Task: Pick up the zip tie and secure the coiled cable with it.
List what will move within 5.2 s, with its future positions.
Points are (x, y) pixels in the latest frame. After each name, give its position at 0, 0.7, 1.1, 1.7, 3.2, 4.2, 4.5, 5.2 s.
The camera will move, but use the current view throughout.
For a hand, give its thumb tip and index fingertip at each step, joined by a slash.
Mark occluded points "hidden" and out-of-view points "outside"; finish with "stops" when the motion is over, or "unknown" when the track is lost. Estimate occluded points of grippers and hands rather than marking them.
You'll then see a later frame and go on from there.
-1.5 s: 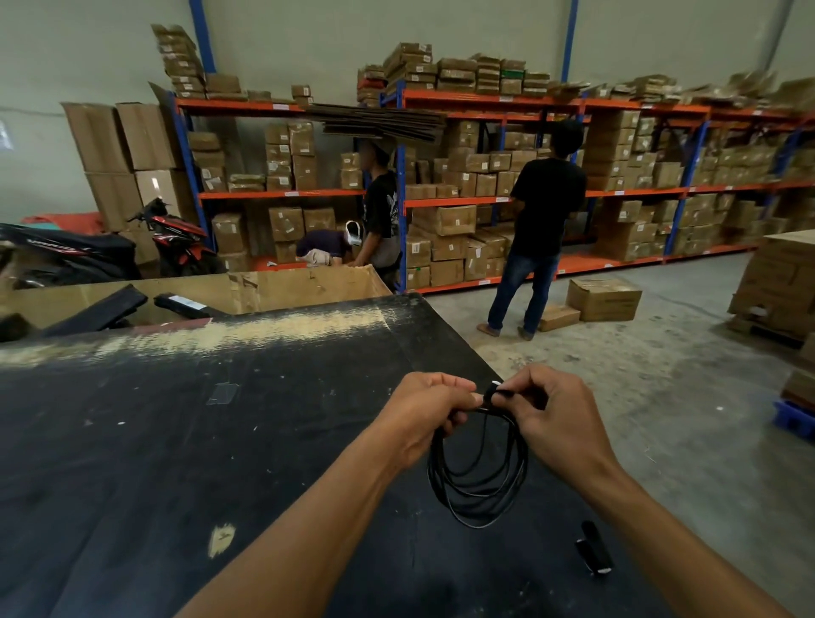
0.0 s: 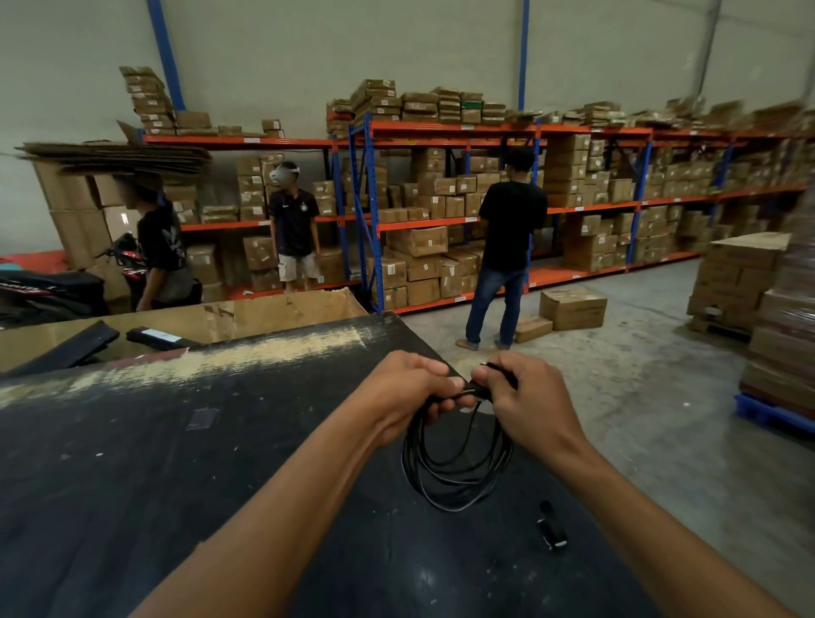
coiled black cable: (456, 452) (411, 421) (381, 439) (383, 519) (411, 517) (486, 475) (478, 481) (475, 483)
black strap tie: (483, 386) (403, 348) (337, 386) (306, 549) (407, 598) (486, 538) stops
left hand: (458, 388)/(452, 375) (379, 371)/(377, 357) (331, 425)/(328, 403) (321, 477)/(342, 455) (391, 449)/(400, 481) (467, 419)/(474, 443) (457, 429)/(465, 452) (457, 437)/(459, 448)
right hand: (475, 365)/(481, 389) (424, 433)/(421, 426) (418, 423)/(412, 411) (382, 445)/(367, 455) (419, 449)/(412, 447) (523, 413)/(512, 436) (525, 467)/(524, 478) (554, 560)/(551, 524)

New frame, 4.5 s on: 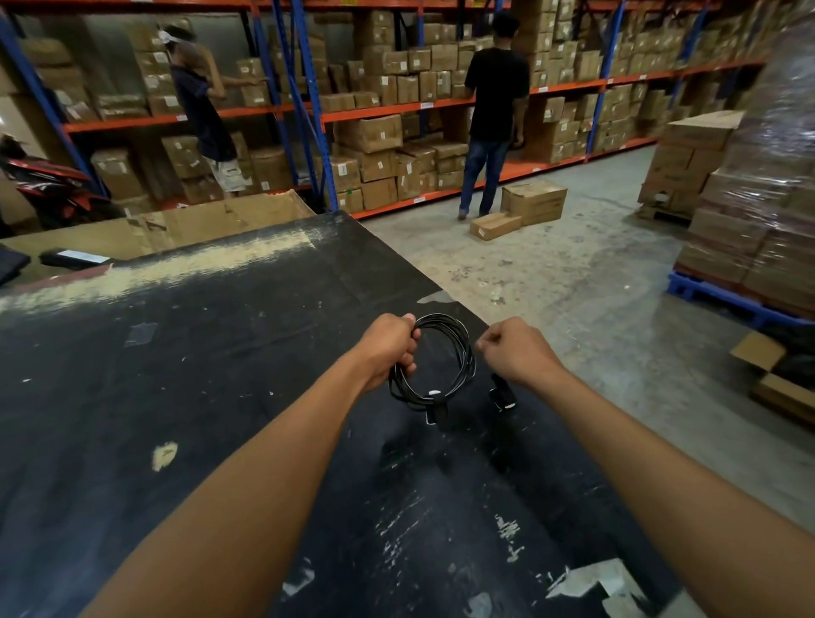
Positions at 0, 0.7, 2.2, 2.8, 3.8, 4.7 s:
coiled black cable: (433, 361) (430, 362) (442, 340) (449, 340) (433, 333) (292, 333)
black strap tie: (436, 409) (441, 409) (456, 391) (444, 391) (420, 389) (304, 393)
black strap tie: (502, 395) (503, 399) (450, 312) (453, 288) (448, 276) (285, 272)
left hand: (410, 314)/(419, 335) (412, 322)/(413, 331) (423, 297)/(427, 300) (439, 289)/(444, 302) (412, 278)/(433, 303) (243, 289)/(272, 302)
right hand: (478, 344)/(478, 354) (504, 420)/(502, 391) (458, 303)/(448, 298) (450, 279)/(449, 273) (435, 263)/(454, 293) (314, 318)/(317, 327)

